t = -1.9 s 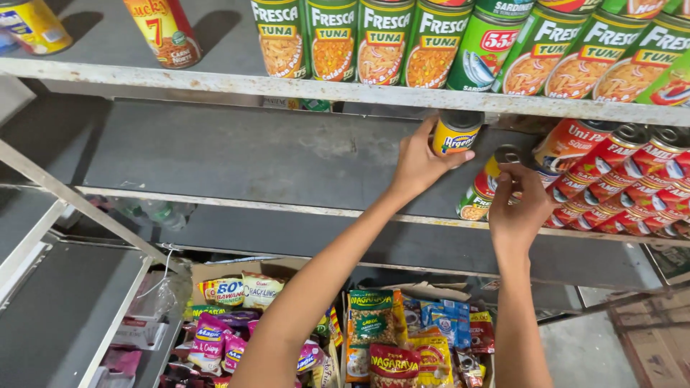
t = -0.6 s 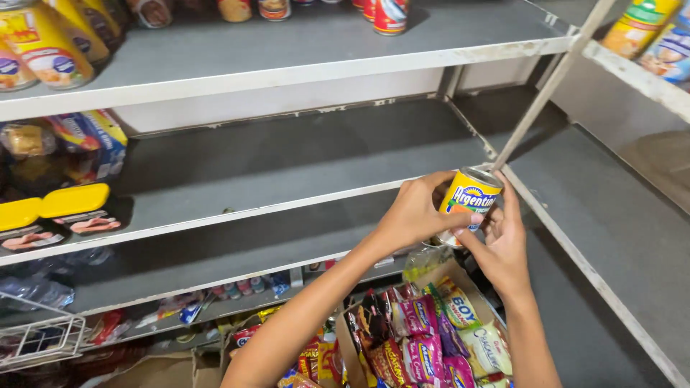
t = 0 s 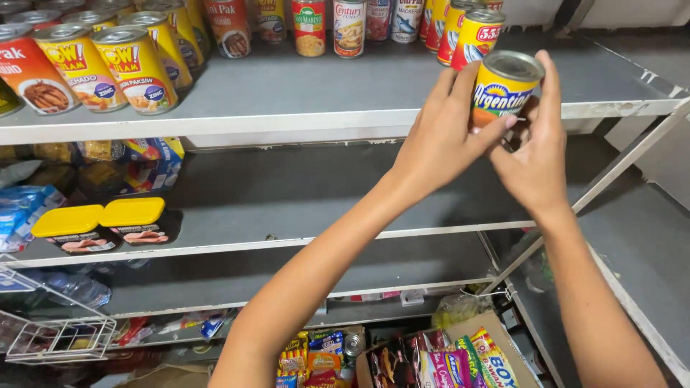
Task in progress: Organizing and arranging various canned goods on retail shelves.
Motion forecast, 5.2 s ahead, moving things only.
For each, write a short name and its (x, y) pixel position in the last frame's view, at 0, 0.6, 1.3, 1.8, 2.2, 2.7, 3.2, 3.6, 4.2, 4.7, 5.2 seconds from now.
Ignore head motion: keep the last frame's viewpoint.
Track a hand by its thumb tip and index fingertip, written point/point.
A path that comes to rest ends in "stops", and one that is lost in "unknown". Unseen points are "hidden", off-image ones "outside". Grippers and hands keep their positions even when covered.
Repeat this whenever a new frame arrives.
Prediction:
yellow Argentina can: (501, 95) (542, 22) (527, 27) (507, 14) (491, 5) outside outside outside outside hidden hidden
left hand: (509, 122)/(477, 60) (516, 61)/(522, 20) (532, 79)/(526, 41) (523, 78)/(509, 83) (518, 82)/(510, 82) (517, 83)/(512, 82) (515, 77)/(508, 76) (519, 76)/(519, 71) (539, 123)/(558, 88) outside outside
right hand: (482, 132)/(540, 60) (528, 54)/outside (526, 52)/(535, 40) (506, 37)/(503, 23) (489, 32)/(484, 24) (483, 31)/(497, 15) (507, 37)/(517, 24) (569, 59)/(556, 53) (565, 131)/(578, 88) outside unknown

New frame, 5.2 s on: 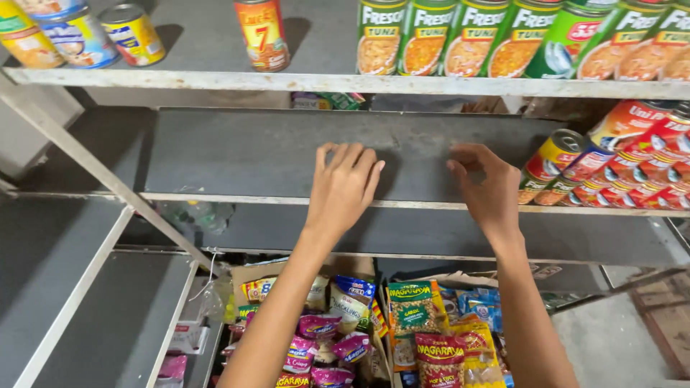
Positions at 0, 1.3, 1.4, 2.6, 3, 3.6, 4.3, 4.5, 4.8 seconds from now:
yellow and red 555 sardines can: (552, 155) (562, 150) (561, 148) (339, 197) (142, 243) outside outside outside outside
left hand: (380, 162)/(370, 164) (565, 170)/(549, 144) (565, 170)/(548, 144) (359, 219)/(332, 172) (207, 251)/(156, 217) outside outside outside outside
right hand: (451, 163)/(454, 146) (586, 184)/(580, 169) (583, 184)/(578, 170) (358, 194)/(359, 170) (200, 217)/(205, 185) outside outside outside outside

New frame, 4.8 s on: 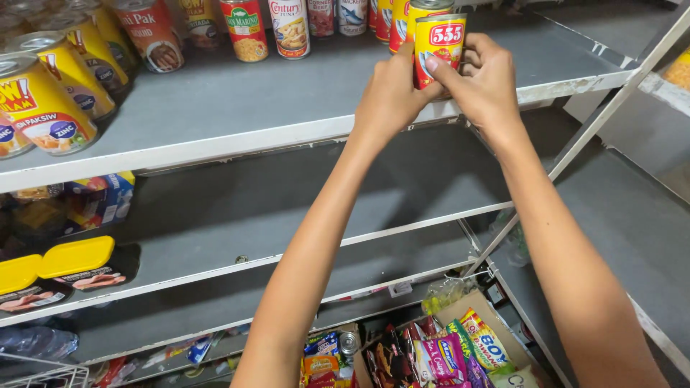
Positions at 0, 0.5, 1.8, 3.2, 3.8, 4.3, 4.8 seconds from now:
left hand: (443, 80)/(420, 54) (433, 92)/(411, 72) (428, 87)/(405, 79) outside outside unknown
right hand: (429, 62)/(440, 46) (433, 81)/(453, 61) (443, 84)/(452, 75) outside unknown

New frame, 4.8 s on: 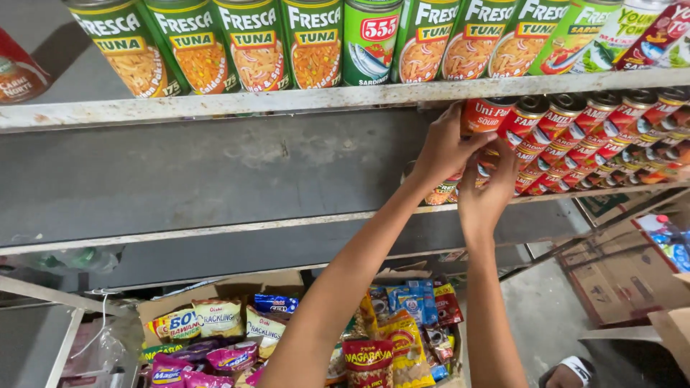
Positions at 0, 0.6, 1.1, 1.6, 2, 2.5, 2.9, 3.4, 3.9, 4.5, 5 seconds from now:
orange Uni-Pak squid can: (484, 119) (453, 118) (391, 137) (229, 210) (35, 318) outside hidden hidden hidden hidden hidden
left hand: (495, 134)/(473, 101) (466, 127)/(448, 103) (403, 155)/(385, 132) (227, 236)/(212, 213) (21, 365)/outside outside unknown
right hand: (473, 161)/(492, 137) (457, 156)/(476, 128) (390, 164)/(412, 123) (225, 243)/(227, 184) (54, 350)/(49, 267) outside unknown

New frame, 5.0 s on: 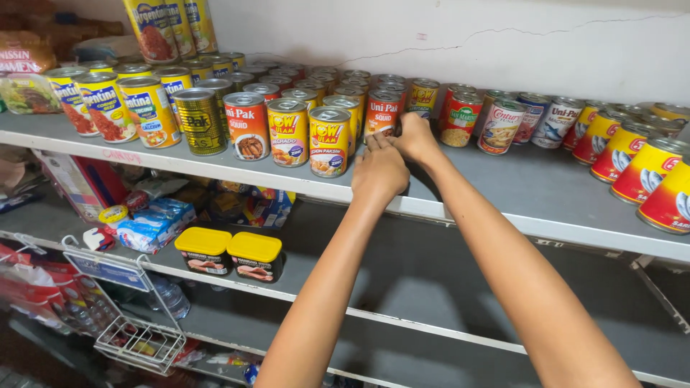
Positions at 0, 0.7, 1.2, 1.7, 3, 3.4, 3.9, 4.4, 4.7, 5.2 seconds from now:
orange Uni-Pak squid can: (382, 114) (376, 129) stops
left hand: (395, 166)/(371, 132) (395, 167)/(374, 137) (402, 163)/(383, 141) (393, 165)/(373, 145) outside unknown
right hand: (386, 138)/(398, 128) (403, 147)/(405, 122) (404, 154)/(410, 128) (393, 159)/(394, 133) outside unknown

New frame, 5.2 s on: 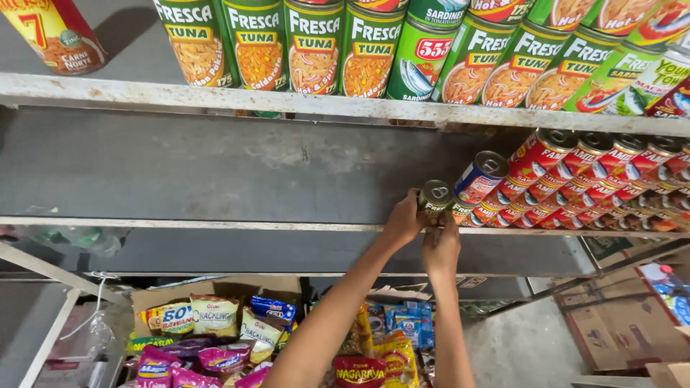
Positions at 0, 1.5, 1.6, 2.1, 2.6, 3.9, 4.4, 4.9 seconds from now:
green Fresca tuna can: (433, 203) (185, 277) (138, 299) outside hidden outside outside outside
left hand: (437, 215)/(422, 193) (158, 341)/(126, 289) (105, 373)/(62, 321) outside unknown
right hand: (433, 231)/(444, 207) (141, 326)/(147, 285) (84, 357)/(88, 311) outside unknown

